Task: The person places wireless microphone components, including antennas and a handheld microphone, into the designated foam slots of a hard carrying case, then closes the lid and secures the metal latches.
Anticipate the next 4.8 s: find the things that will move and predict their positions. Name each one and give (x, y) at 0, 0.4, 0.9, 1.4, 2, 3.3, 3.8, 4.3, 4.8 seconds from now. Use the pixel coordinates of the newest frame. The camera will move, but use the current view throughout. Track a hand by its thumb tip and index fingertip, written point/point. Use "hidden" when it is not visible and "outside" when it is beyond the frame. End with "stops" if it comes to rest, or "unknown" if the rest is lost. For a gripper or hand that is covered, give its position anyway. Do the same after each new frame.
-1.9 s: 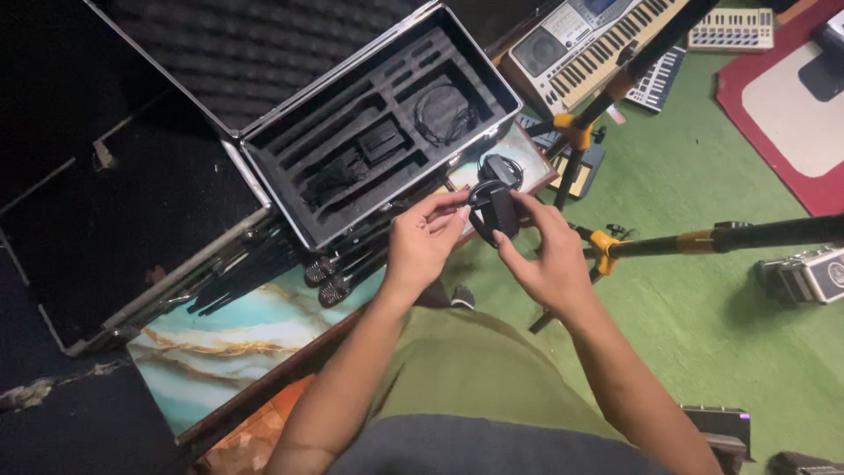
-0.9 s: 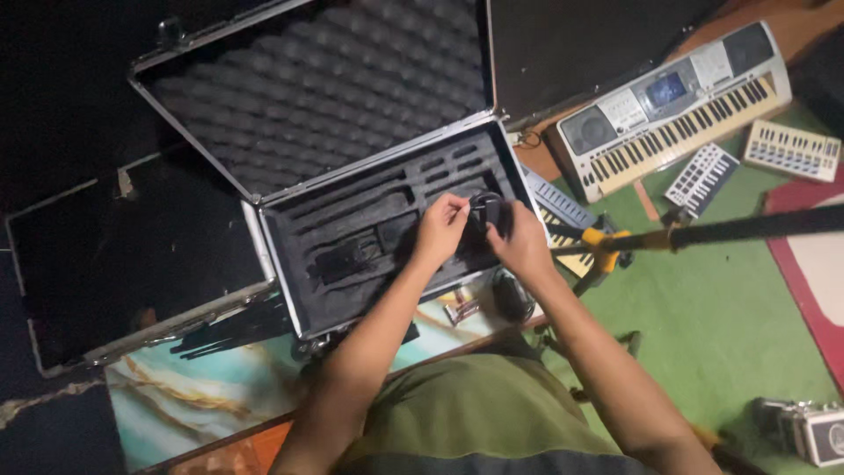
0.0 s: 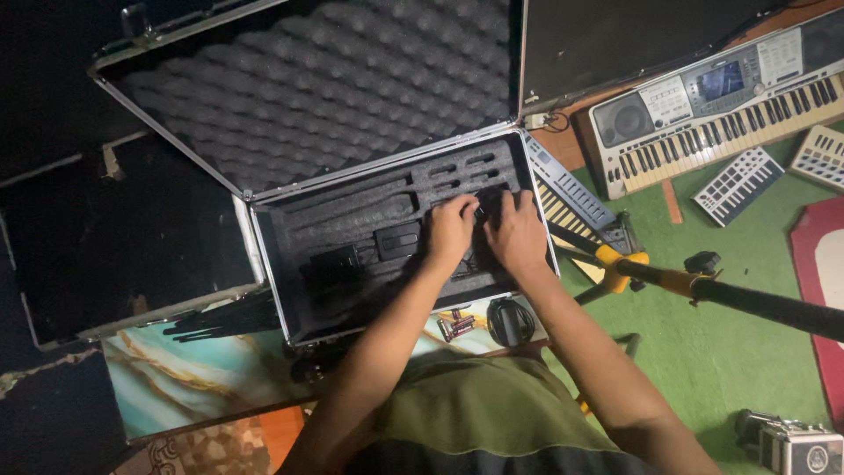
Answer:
black power adapter with coiled cable: (489, 205) (490, 200) (493, 196) (495, 194) (502, 188) stops
black power adapter with coiled cable: (510, 322) (510, 322) (510, 322) (510, 322) (510, 322) (510, 322) (531, 313) (520, 304) (532, 325)
left hand: (472, 205)/(474, 200) (472, 207)/(473, 204) (479, 209)/(478, 203) (478, 213)/(475, 205) (459, 323)/(457, 298) (477, 396)/(475, 362) (531, 317)/(512, 297) (518, 308)/(504, 280) (522, 332)/(510, 294)
right hand: (485, 222)/(506, 188) (489, 213)/(505, 188) (492, 213)/(499, 199) (500, 217)/(505, 197) (544, 312)/(548, 286) (553, 397)/(562, 357) (544, 325)/(565, 305) (519, 323)/(535, 295) (520, 357)/(544, 314)

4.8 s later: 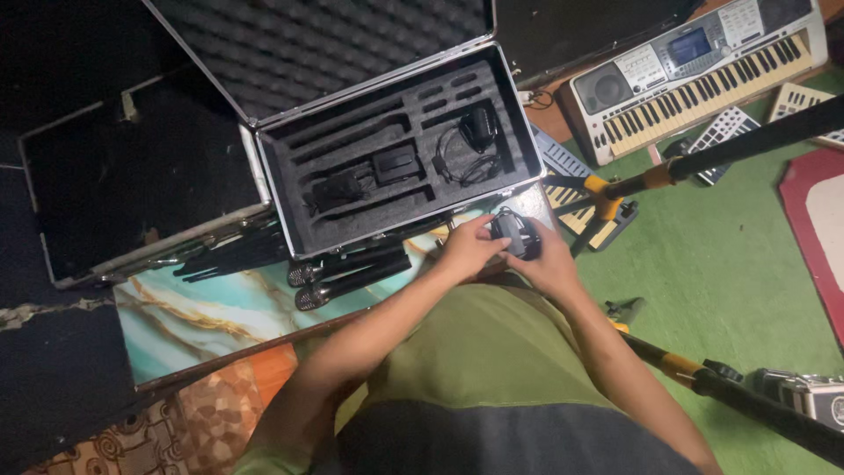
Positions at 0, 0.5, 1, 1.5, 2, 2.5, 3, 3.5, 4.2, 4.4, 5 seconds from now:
black power adapter with coiled cable: (513, 234) (517, 217) (473, 178) (455, 155) (447, 143) stops
left hand: (506, 244)/(493, 216) (505, 225)/(496, 191) (463, 179)/(451, 172) (454, 155)/(445, 142) (447, 144)/(435, 131) (444, 151)/(434, 130) (451, 156)/(443, 126) (468, 158)/(468, 128) (466, 148)/(470, 142) (464, 149)/(469, 144) (467, 163)/(464, 155)
right hand: (504, 257)/(522, 219) (505, 245)/(535, 196) (467, 207)/(492, 161) (453, 178)/(471, 135) (446, 167)/(465, 123) (446, 165)/(461, 127) (451, 165)/(462, 131) (487, 146)/(485, 131) (484, 150)/(483, 147) (484, 154)/(483, 151) (486, 162)/(489, 162)

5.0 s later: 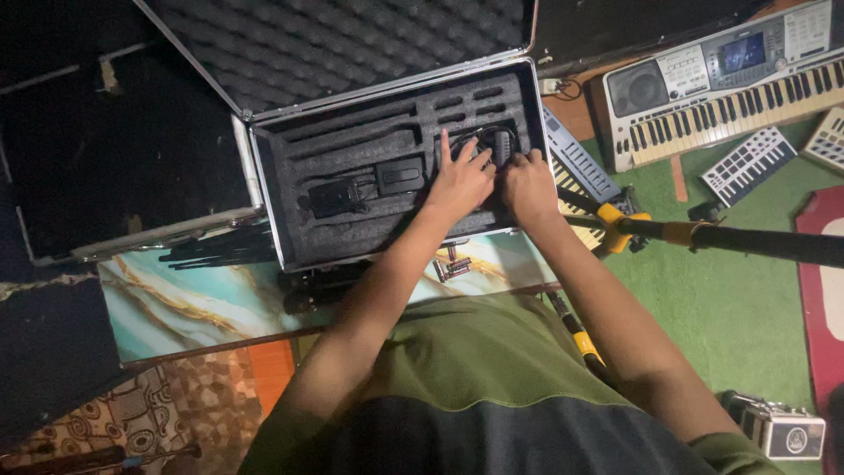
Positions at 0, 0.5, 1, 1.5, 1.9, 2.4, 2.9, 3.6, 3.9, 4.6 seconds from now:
black power adapter with coiled cable: (476, 153) (478, 154) (479, 154) (479, 156) (482, 184) stops
red and black AA battery: (459, 270) (459, 270) (459, 270) (459, 270) (459, 270) (459, 270) (459, 270) (459, 270) (459, 270) (472, 285)
left hand: (489, 181)/(487, 171) (489, 184)/(488, 168) (482, 188)/(491, 171) (483, 188)/(491, 173) (473, 207)/(468, 167) (439, 301)/(408, 230) (379, 380)/(330, 322) (327, 373)/(294, 328) (353, 352)/(339, 310) (455, 298)/(453, 287)
right hand: (510, 181)/(513, 181) (510, 185)/(515, 175) (505, 190)/(513, 170) (507, 196)/(515, 177) (500, 198)/(511, 160) (549, 284)/(560, 218) (547, 314)/(537, 253) (478, 325)/(463, 271) (489, 340)/(485, 289) (491, 289)/(487, 271)

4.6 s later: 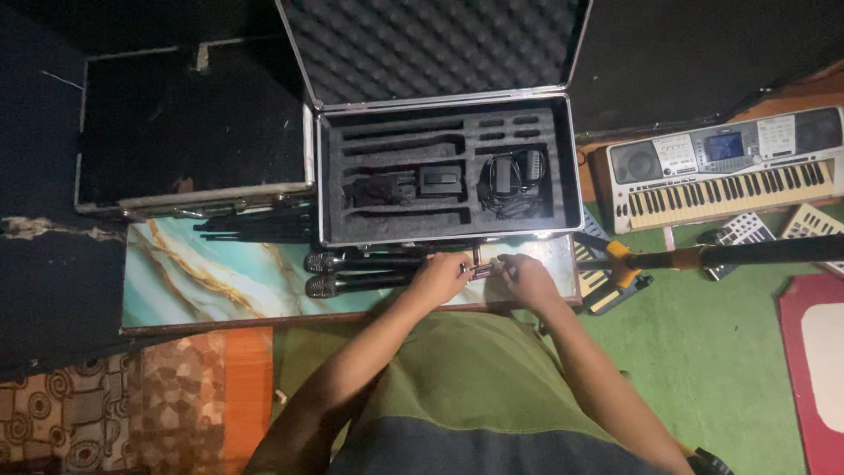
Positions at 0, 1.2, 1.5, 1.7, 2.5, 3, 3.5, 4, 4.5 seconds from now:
red and black AA battery: (483, 272) (496, 245) (509, 221) (519, 203) (487, 129) (483, 122) (481, 120) (480, 133) hidden
left hand: (470, 275)/(467, 267) (484, 252)/(481, 245) (495, 229)/(494, 216) (505, 209)/(504, 198) (478, 136)/(476, 129) (476, 127)/(474, 121) (473, 135)/(477, 123) (474, 142)/(472, 138) (473, 144)/(475, 129)
right hand: (502, 272)/(498, 257) (508, 255)/(505, 241) (524, 235)/(526, 221) (531, 217)/(535, 202) (497, 136)/(497, 124) (496, 132)/(490, 117) (497, 137)/(492, 118) (482, 142)/(490, 132) (486, 141)/(494, 126)

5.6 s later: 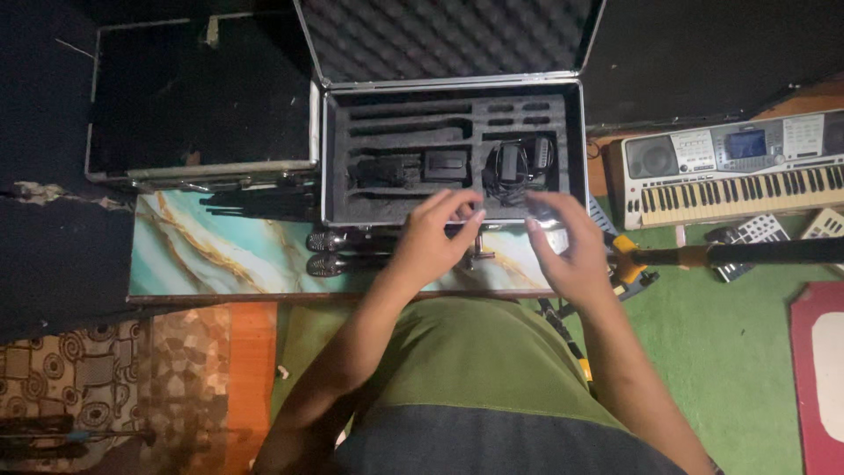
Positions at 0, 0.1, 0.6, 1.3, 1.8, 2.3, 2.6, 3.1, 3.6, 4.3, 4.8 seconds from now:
red and black AA battery: (485, 255) (485, 255) (484, 253) (493, 258) (539, 221) (559, 166) (555, 139) (533, 116) (522, 118) stops
left hand: (478, 220)/(477, 200) (480, 237)/(478, 227) (479, 261)/(476, 252) (491, 265)/(484, 259) (525, 232)/(521, 216) (550, 170)/(548, 155) (547, 141)/(547, 129) (526, 111)/(525, 105) (517, 115)/(518, 111) stops
right hand: (531, 225)/(534, 200) (518, 237)/(519, 217) (490, 264)/(491, 253) (508, 275)/(500, 260) (559, 237)/(559, 216) (575, 178)/(575, 159) (572, 145)/(574, 132) (546, 119)/(546, 109) (538, 121)/(535, 114) (544, 120)/(544, 119) (541, 129)/(543, 123)

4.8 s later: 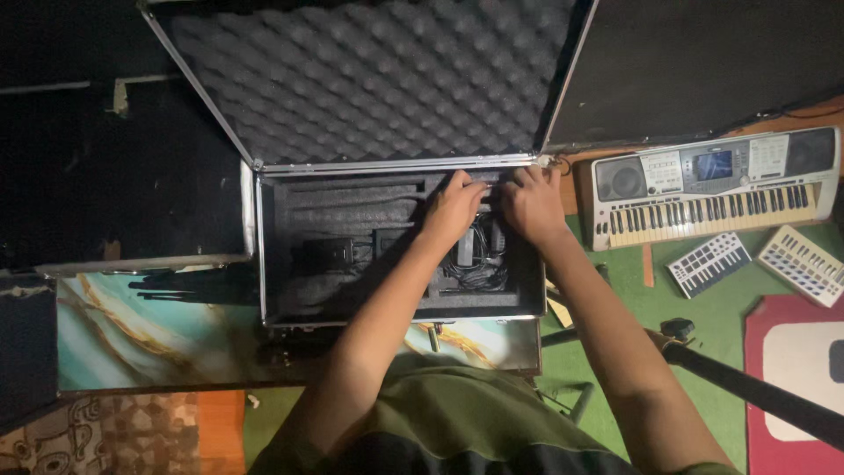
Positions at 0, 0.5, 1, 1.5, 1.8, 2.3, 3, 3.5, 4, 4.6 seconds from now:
gold AA battery: (434, 339) (434, 339) (434, 339) (434, 339) (434, 339) (434, 339) (438, 350) (446, 366) (465, 397) (473, 282)
left hand: (482, 192)/(485, 186) (487, 196)/(484, 187) (485, 199)/(481, 192) (465, 243)/(461, 211) (450, 340)/(444, 309) (417, 388)/(415, 370) (434, 354)/(434, 336) (436, 356)/(426, 352) (447, 403)/(450, 380) (459, 288)/(460, 275)
right hand: (505, 199)/(507, 192) (495, 209)/(505, 188) (494, 206)/(503, 191) (510, 241)/(511, 213) (504, 333)/(503, 301) (466, 400)/(465, 374) (440, 355)/(451, 350) (454, 378)/(454, 367) (482, 410)/(490, 388) (491, 291)/(489, 271)

